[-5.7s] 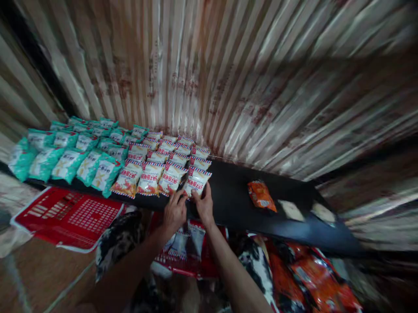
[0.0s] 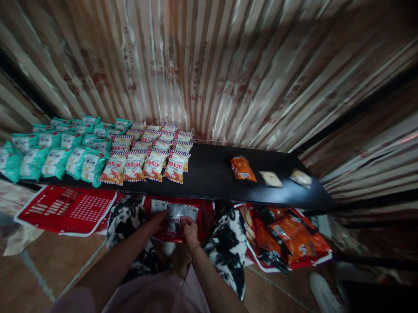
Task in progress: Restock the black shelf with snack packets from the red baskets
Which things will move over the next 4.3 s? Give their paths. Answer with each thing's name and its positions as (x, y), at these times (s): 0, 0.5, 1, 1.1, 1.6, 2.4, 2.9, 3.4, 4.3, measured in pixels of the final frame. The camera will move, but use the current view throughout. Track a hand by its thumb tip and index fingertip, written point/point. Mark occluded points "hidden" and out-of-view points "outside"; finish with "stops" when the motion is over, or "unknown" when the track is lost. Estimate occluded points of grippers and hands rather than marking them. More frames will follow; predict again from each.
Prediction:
white and orange snack packet with striped edges: (174, 219) (176, 221) (176, 225) (177, 226) (179, 229) (187, 224) (185, 223) (183, 223) (177, 227)
right hand: (181, 218)/(181, 222) (177, 230)/(175, 233) (189, 220)/(185, 222) (188, 220)/(182, 223) unknown

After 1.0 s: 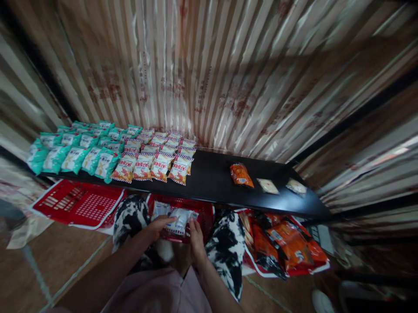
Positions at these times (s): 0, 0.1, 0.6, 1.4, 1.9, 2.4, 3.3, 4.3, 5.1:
white and orange snack packet with striped edges: (179, 222) (180, 223) (182, 225) (189, 219) (188, 219) (185, 220) (180, 223) (175, 223) (184, 224)
left hand: (178, 216)/(175, 220) (178, 219)/(176, 222) (179, 226)/(177, 221) (188, 248)/(187, 223) (187, 236)/(189, 219) (180, 234)/(186, 222) (179, 227)/(183, 219) (179, 222)/(179, 218) (177, 208)/(177, 204)

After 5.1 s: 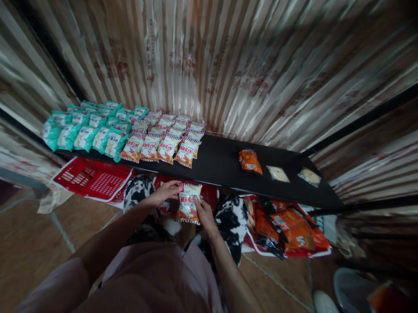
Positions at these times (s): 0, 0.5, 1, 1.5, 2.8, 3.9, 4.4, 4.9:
white and orange snack packet with striped edges: (189, 203) (194, 200) (196, 196) (193, 195) (203, 184) (223, 155) (223, 143) (218, 135)
left hand: (182, 188)/(183, 184) (195, 188)/(195, 189) (197, 190)/(197, 193) (189, 190)/(189, 193) (197, 181)/(199, 182) (217, 155)/(215, 153) (218, 153)/(217, 145) (218, 143)/(215, 140)
right hand: (195, 197)/(189, 201) (200, 195)/(194, 197) (203, 192)/(197, 197) (200, 192)/(194, 196) (206, 185)/(204, 186) (225, 159)/(224, 161) (224, 148)/(223, 151) (219, 138)/(219, 141)

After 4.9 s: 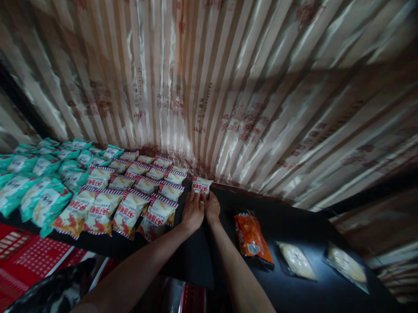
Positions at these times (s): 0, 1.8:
white and orange snack packet with striped edges: (201, 190) (192, 186)
left hand: (200, 202)/(197, 194) (200, 213)/(202, 206)
right hand: (203, 192)/(204, 194) (201, 209)/(203, 199)

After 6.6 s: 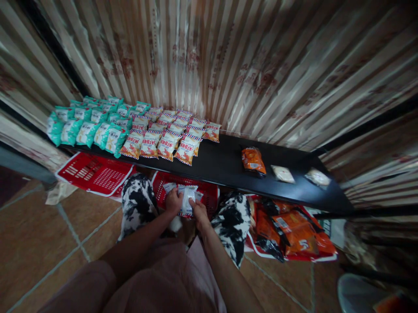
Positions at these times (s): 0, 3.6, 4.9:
left hand: (180, 193)/(179, 189) (179, 189)/(185, 193) (183, 207)/(183, 203)
right hand: (190, 198)/(188, 198) (187, 198)/(194, 193) (191, 197)/(199, 196)

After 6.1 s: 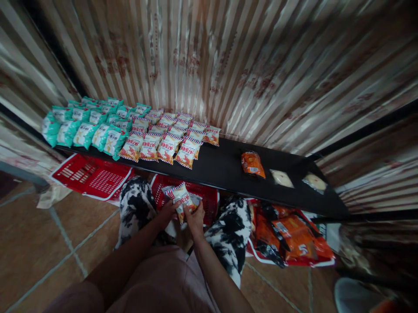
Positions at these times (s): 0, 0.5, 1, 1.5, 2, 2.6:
white and orange snack packet with striped edges: (184, 203) (180, 203) (184, 204) (191, 202) (192, 201) (205, 190)
right hand: (186, 206)/(200, 201) (183, 207)/(184, 206) (186, 204)/(185, 204) (194, 203)/(192, 202) (194, 204)/(193, 202) (208, 195)/(206, 192)

